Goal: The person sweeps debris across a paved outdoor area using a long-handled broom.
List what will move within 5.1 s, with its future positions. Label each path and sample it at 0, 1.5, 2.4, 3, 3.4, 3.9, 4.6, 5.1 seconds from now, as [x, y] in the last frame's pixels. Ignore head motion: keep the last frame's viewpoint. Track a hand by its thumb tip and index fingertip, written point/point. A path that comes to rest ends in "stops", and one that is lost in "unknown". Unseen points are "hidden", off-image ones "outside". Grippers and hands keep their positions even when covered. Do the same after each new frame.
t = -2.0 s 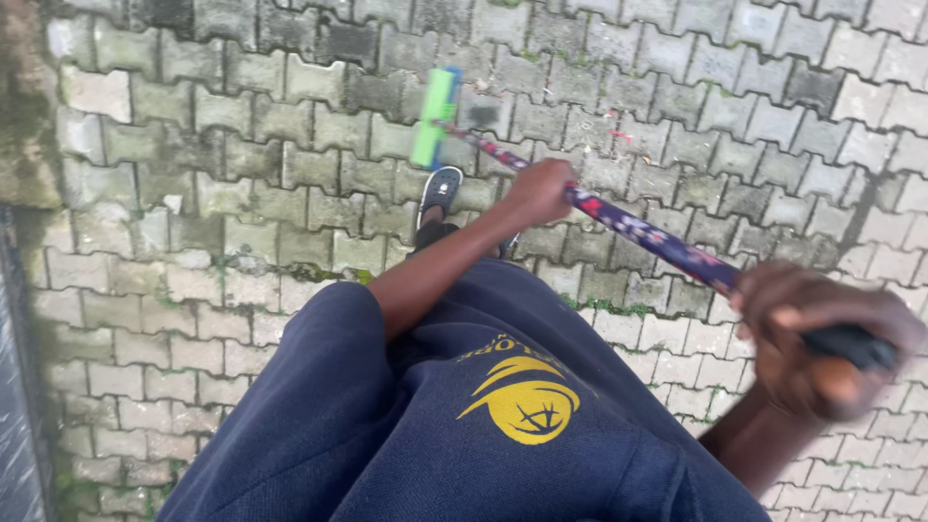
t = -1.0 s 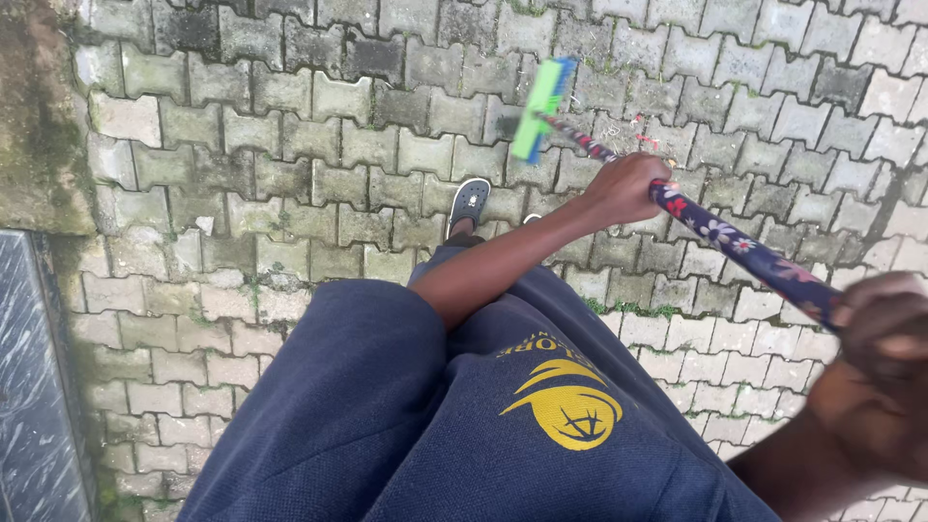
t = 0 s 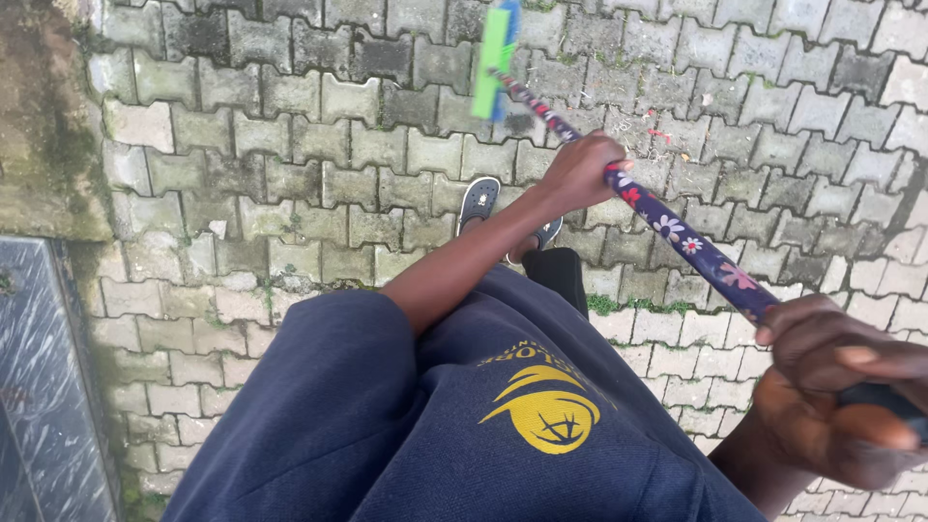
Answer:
green broom with floral handle: [626, 188] [724, 235] [567, 108] [735, 124] [597, 54] [812, 26] [727, 50] outside
left hand: [615, 179]/[604, 178] [685, 237]/[684, 237] [542, 121]/[539, 104] [705, 135]/[697, 137] [554, 75]/[551, 75] [727, 72]/[725, 69] [654, 96]/[653, 91] [858, 96]/[842, 96]
right hand: [897, 412]/[859, 345] outside [795, 149]/[760, 169] outside [858, 62]/[817, 98] outside outside outside

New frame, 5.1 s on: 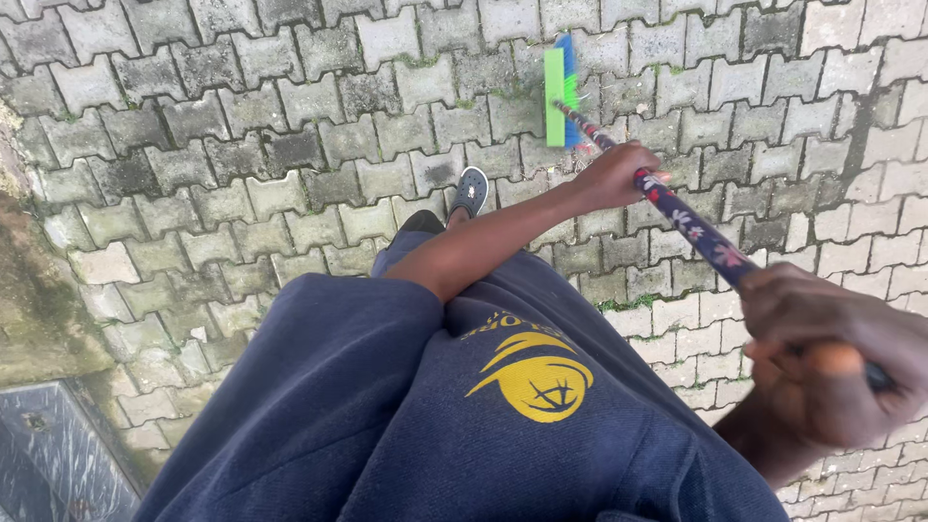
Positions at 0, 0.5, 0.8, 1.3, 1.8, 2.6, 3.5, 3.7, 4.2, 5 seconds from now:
green broom with floral handle: [655, 191] [545, 152] [621, 130] [531, 69] [586, 80] [511, 35] [596, 155] [620, 179] [703, 181] [656, 120]
left hand: [657, 185]/[642, 187] [531, 156]/[531, 148] [615, 139]/[604, 143] [523, 94]/[519, 88] [582, 115]/[575, 117] [505, 63]/[505, 55] [579, 168]/[575, 162] [590, 189]/[590, 183] [671, 196]/[666, 194] [643, 169]/[644, 168]
right hand: [845, 354]/[794, 354] [802, 210]/[757, 240] [846, 205]/[771, 250] [814, 124]/[753, 158] [811, 93]/[741, 135] [702, 87]/[666, 104] [838, 329]/[778, 329] [883, 321]/[814, 334] [906, 332]/[850, 331] [815, 142]/[756, 179]

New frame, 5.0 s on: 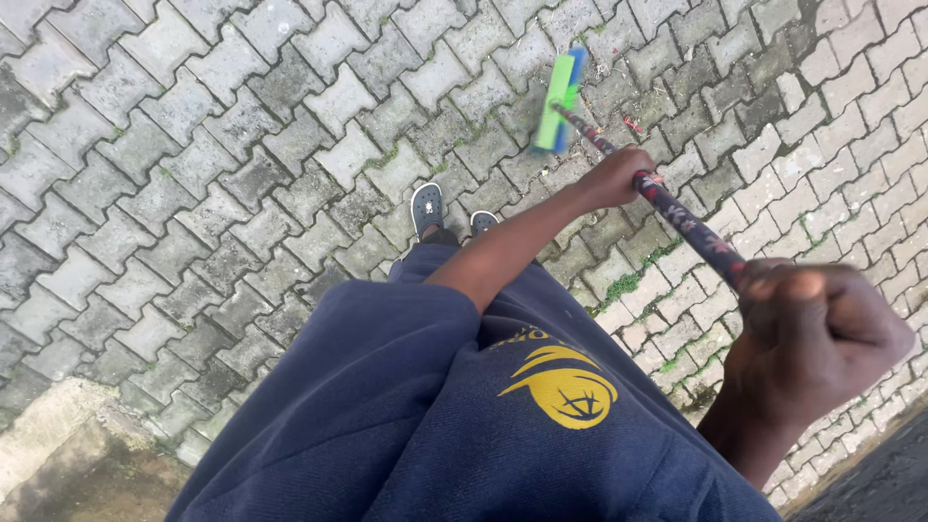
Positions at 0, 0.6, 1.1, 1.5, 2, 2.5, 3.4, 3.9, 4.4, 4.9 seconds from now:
green broom with floral handle: [650, 187] [516, 93] [736, 79] [817, 39] outside outside outside outside outside outside
left hand: [643, 187]/[645, 186] [488, 105]/[484, 100] [668, 110]/[669, 116] [759, 76]/[752, 73] [553, 35]/[549, 28] [736, 63]/[740, 57] [659, 53]/[662, 48] [695, 54]/[703, 42] [654, 65]/[653, 60] outside
right hand: [829, 282]/[795, 307] [745, 107]/[718, 132] outside outside outside outside outside outside outside outside

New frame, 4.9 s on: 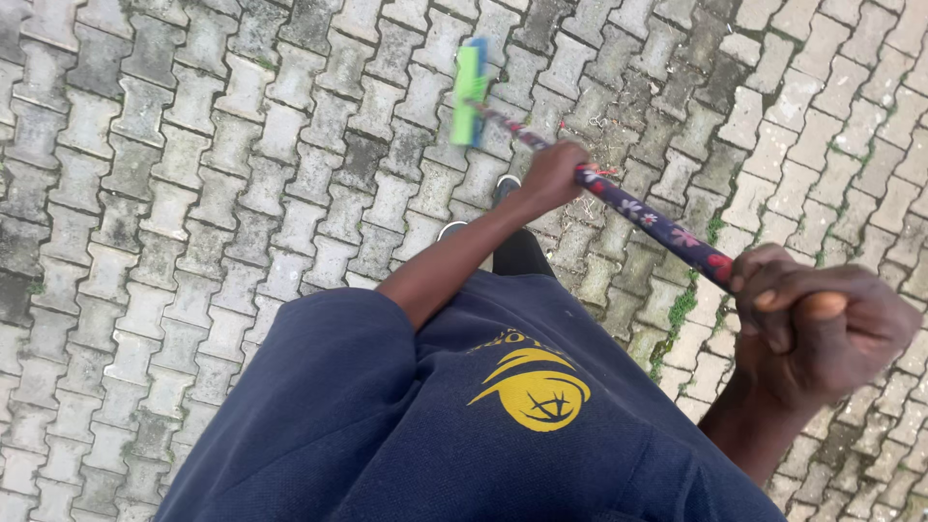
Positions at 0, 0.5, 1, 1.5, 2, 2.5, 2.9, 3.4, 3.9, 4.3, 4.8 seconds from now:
green broom with floral handle: [592, 181] [475, 129] [754, 42] outside outside outside outside outside outside outside outside
left hand: [581, 179]/[582, 174] [453, 142]/[452, 141] [699, 84]/[702, 84] [539, 43]/[531, 38] [545, 37]/[540, 28] outside outside outside outside outside outside
right hand: [834, 298]/[768, 303] [634, 95]/[623, 122] outside outside outside outside outside outside outside outside outside

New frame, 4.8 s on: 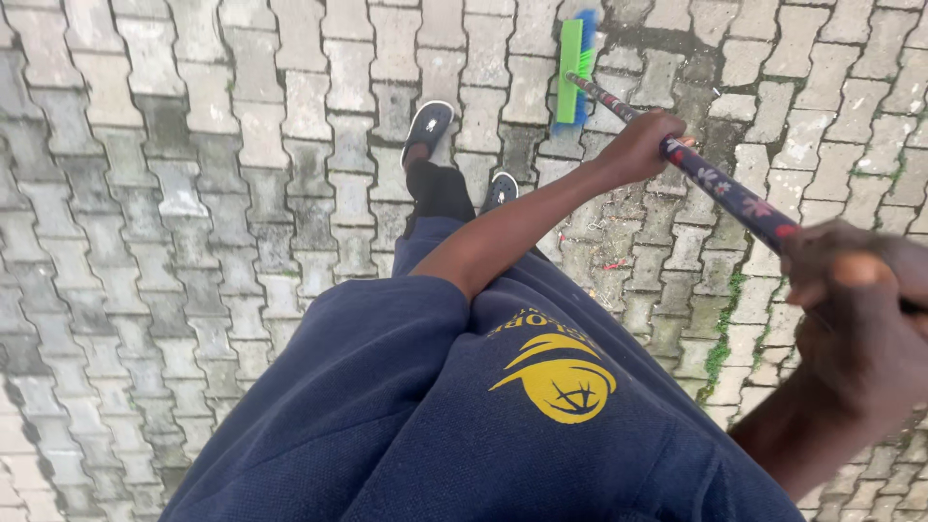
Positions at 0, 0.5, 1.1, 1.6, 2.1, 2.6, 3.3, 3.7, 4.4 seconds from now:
green broom with floral handle: [679, 155] [476, 29] outside outside outside outside outside outside outside
left hand: [678, 149]/[668, 150] [469, 66]/[461, 62] [641, 39]/[641, 26] outside outside outside outside outside outside
right hand: [809, 293]/[820, 307] [688, 17]/[645, 73] outside outside outside outside outside outside outside

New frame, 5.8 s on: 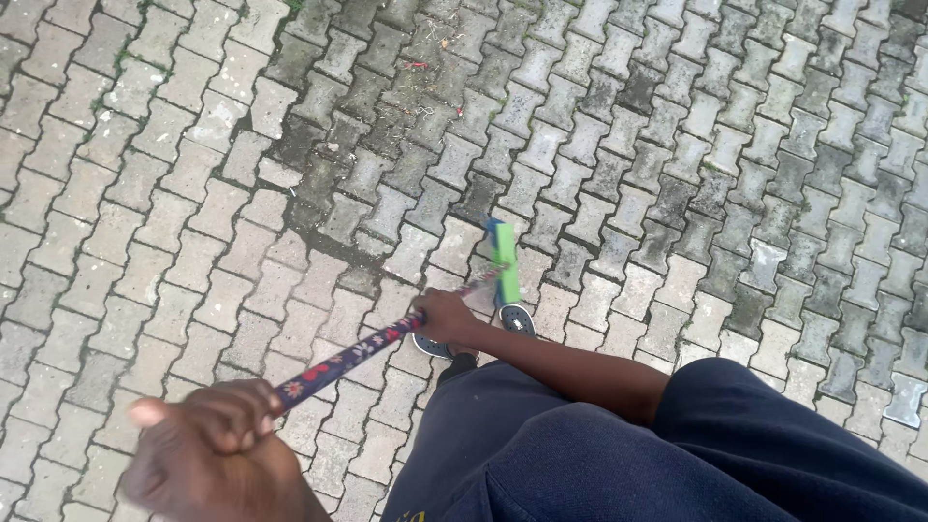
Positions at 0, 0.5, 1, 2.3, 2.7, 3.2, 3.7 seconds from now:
green broom with floral handle: [406, 325] [335, 308] [346, 303] [293, 176] [389, 222] [254, 204] [343, 289]
left hand: [155, 401]/[228, 459] [197, 367]/[258, 409] [95, 428]/[187, 458] [25, 125]/[151, 194] [218, 197]/[261, 231] [101, 225]/[193, 261] [132, 367]/[207, 379]
right hand: [412, 330]/[423, 317] [339, 303]/[351, 297] [361, 300]/[367, 289] [337, 212]/[340, 197] [420, 244]/[430, 234] [280, 214]/[285, 198] [381, 284]/[380, 274]

